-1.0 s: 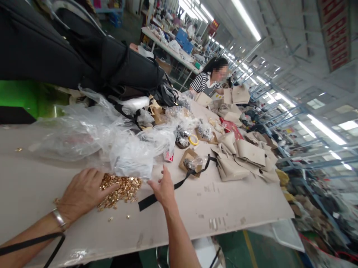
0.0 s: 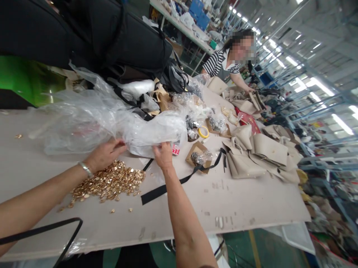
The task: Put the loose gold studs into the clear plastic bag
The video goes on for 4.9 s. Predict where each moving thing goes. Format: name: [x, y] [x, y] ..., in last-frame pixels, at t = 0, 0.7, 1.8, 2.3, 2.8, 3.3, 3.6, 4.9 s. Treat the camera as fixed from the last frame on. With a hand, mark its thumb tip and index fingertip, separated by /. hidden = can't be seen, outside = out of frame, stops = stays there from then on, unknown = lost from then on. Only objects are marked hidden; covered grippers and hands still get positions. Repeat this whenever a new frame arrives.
pile of gold studs: [111, 182] [105, 179] [103, 181] [103, 181] [103, 181] [103, 181] [103, 181] [105, 178]
small clear plastic bag: [143, 136] [143, 141] [146, 142] [143, 139] [137, 133] [145, 129] [144, 144] [152, 146]
crumpled translucent plastic bag: [169, 127] [169, 127] [169, 125] [198, 123] [182, 131] stops
left hand: [126, 146]/[124, 143] [97, 193]/[94, 164] [144, 136]/[143, 122] [123, 119]/[125, 117] [130, 117]/[128, 120] [140, 103]/[136, 106] [142, 124]/[141, 126] [99, 171]/[105, 163]
right hand: [157, 149]/[159, 144] [115, 192]/[129, 172] [159, 133]/[171, 121] [212, 129]/[211, 123] [115, 146]/[133, 132] [166, 124]/[159, 119] [158, 141]/[152, 133] [108, 169]/[108, 160]

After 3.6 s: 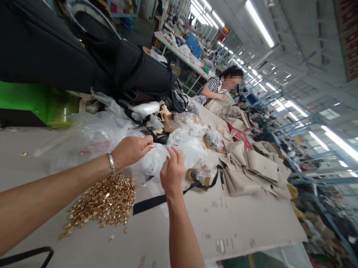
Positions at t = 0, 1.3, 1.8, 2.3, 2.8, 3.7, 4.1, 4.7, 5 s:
pile of gold studs: [106, 201] [109, 198] [106, 198] [121, 208] [153, 190] [162, 166] [156, 171] [105, 214] [106, 214]
left hand: [151, 143]/[150, 145] [105, 191]/[110, 181] [107, 181]/[112, 177] [127, 187]/[130, 179] [153, 175]/[155, 172] [160, 151]/[160, 152] unknown
right hand: [166, 160]/[160, 152] [113, 188]/[114, 178] [115, 183]/[113, 178] unknown

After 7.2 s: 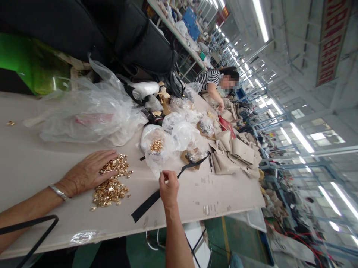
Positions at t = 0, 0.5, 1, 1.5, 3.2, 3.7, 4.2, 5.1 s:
pile of gold studs: [112, 184] [111, 185] [113, 184] [109, 170] hidden [143, 148] [109, 186] [102, 191]
right hand: [163, 170]/[161, 171] [134, 182]/[130, 173] [127, 182]/[138, 163] [93, 186]/[114, 160] unknown

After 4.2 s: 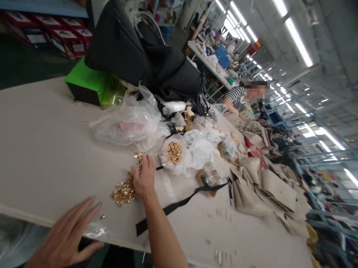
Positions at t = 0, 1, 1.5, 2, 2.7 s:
pile of gold studs: [126, 189] [118, 193] [118, 185] [130, 187] [181, 147]
left hand: [95, 243]/[95, 212] [99, 200]/[103, 188] unknown
right hand: [132, 170]/[140, 158] [100, 207]/[121, 178] [117, 184]/[115, 178] [141, 174]/[135, 174] [184, 135]/[180, 138]

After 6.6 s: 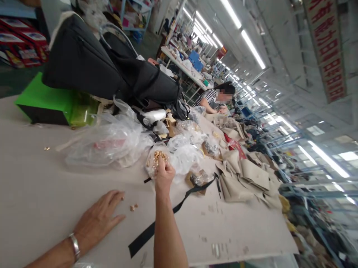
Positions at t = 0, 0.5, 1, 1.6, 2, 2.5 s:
pile of gold studs: [160, 158] [160, 158] [160, 158] [161, 162] [159, 162] [155, 163]
small clear plastic bag: [158, 159] [158, 159] [158, 159] [161, 163] [158, 164] [155, 167]
right hand: [161, 157]/[160, 171] [151, 173]/[150, 172] [127, 212]/[126, 210] [164, 169]/[165, 162] [169, 170]/[168, 171] [167, 177]/[162, 182]

